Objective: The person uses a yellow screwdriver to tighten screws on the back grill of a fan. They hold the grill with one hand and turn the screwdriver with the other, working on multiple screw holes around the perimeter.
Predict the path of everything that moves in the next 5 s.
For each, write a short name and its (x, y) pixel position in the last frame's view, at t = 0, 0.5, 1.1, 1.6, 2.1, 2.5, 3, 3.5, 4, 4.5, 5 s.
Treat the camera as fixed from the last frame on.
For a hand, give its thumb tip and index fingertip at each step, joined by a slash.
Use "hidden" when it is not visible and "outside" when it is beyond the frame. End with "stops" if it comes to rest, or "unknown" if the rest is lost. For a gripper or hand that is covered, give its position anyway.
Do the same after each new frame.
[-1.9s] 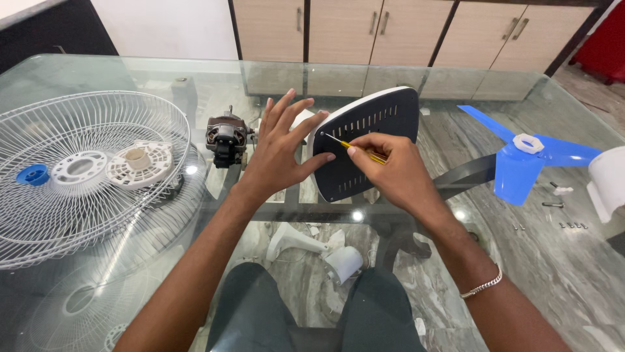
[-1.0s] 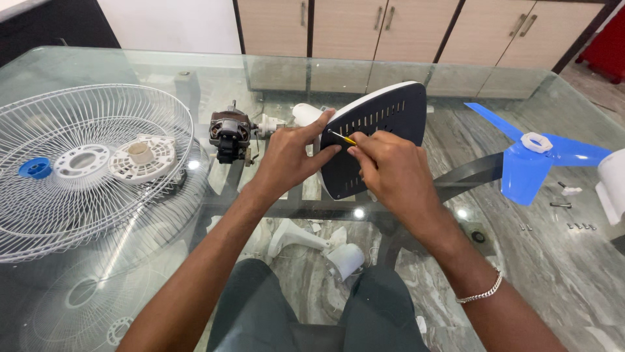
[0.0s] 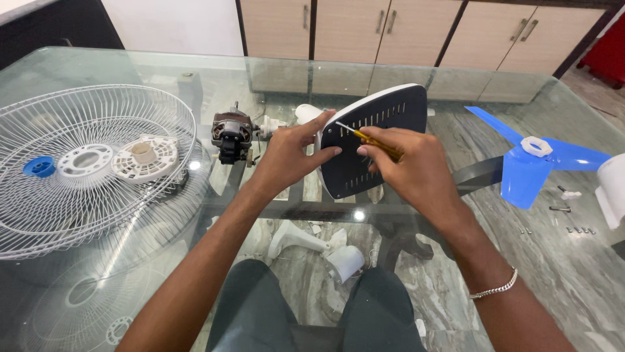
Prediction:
yellow screwdriver: (369, 140) (364, 146) (363, 147) (361, 148) (366, 144) (364, 145) (358, 145) (358, 146) (365, 145) (376, 136) (366, 148)
right hand: (364, 152)/(363, 133) (355, 150)/(358, 142) (357, 149)/(357, 138) (353, 151)/(354, 138) (368, 154)/(356, 132) (361, 146)/(362, 142) (359, 146)/(360, 147) (354, 146)/(355, 141) (371, 153)/(363, 135) (368, 136)/(372, 124) (360, 148)/(360, 142)

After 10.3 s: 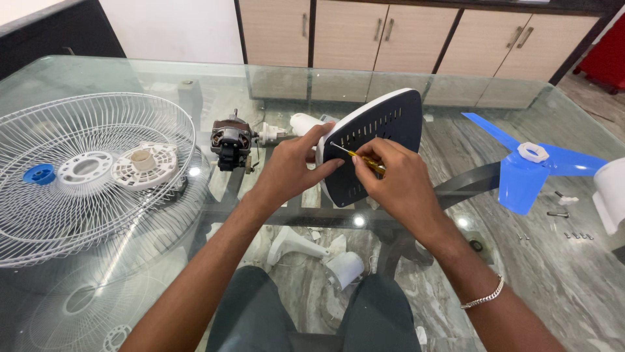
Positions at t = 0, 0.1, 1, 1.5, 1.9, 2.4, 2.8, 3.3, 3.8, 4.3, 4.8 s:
yellow screwdriver: (361, 159) (361, 160) (370, 150) (369, 149) (366, 159) (366, 160) (360, 155) (349, 148) (373, 158) (366, 161) (363, 159)
left hand: (337, 166)/(331, 128) (340, 163)/(334, 124) (339, 167)/(333, 128) (339, 165)/(336, 122) (338, 165)/(337, 121) (338, 165)/(338, 121) (340, 162)/(338, 116) (339, 159)/(337, 116) (342, 165)/(340, 125) stops
right hand: (357, 160)/(361, 157) (355, 160)/(359, 158) (361, 154)/(370, 147) (369, 149)/(366, 154) (359, 161)/(363, 159) (359, 159)/(364, 156) (356, 157)/(364, 156) (366, 160)/(362, 156) (369, 160)/(376, 154) (363, 163)/(369, 158) (357, 164)/(363, 158)

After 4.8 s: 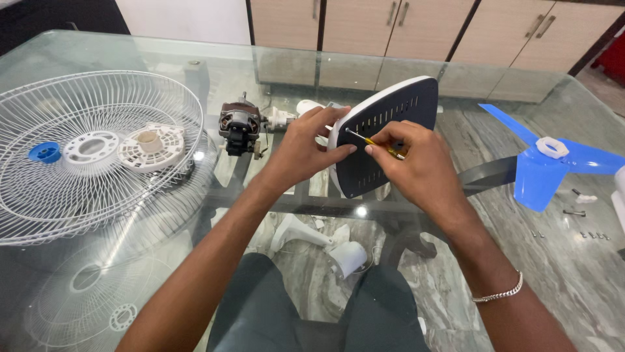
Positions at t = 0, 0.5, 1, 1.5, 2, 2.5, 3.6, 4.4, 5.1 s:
yellow screwdriver: (375, 145) (363, 134) (384, 133) (379, 150) (378, 147) (377, 146) (384, 135) (378, 147) (371, 135)
right hand: (369, 149)/(375, 143) (375, 141)/(372, 141) (378, 136)/(385, 127) (376, 151)/(374, 147) (377, 148)/(374, 145) (375, 148)/(374, 143) (382, 146)/(389, 137) (371, 146)/(375, 142) (388, 144)/(375, 139)

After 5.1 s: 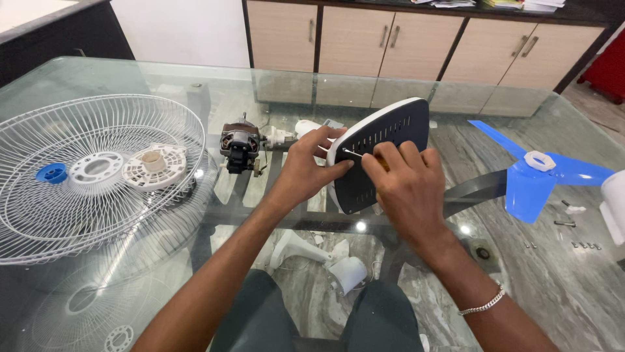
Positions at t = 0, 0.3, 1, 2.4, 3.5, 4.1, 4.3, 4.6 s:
yellow screwdriver: (365, 156) (382, 157) (374, 166) (360, 157) (371, 169) (373, 165) (366, 160) (380, 162)
right hand: (382, 164)/(370, 160) (373, 161)/(379, 157) (365, 166)/(372, 164) (368, 169)/(365, 164) (366, 171)/(369, 163) (379, 172)/(368, 167) (372, 170)/(370, 163) (372, 162)/(378, 156)

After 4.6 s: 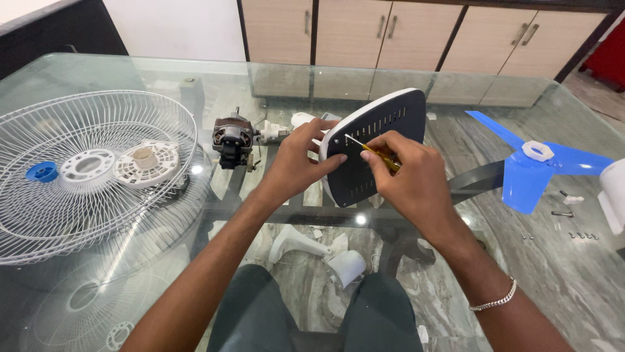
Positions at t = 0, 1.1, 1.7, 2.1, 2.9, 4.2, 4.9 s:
yellow screwdriver: (373, 153) (364, 161) (359, 155) (367, 158) (353, 154) (376, 165) (363, 157)
right hand: (365, 153)/(371, 147) (355, 159)/(358, 157) (359, 160)/(360, 154) (358, 157)/(362, 152) (353, 162)/(356, 154) (372, 167)/(375, 155) (360, 155)/(363, 149)

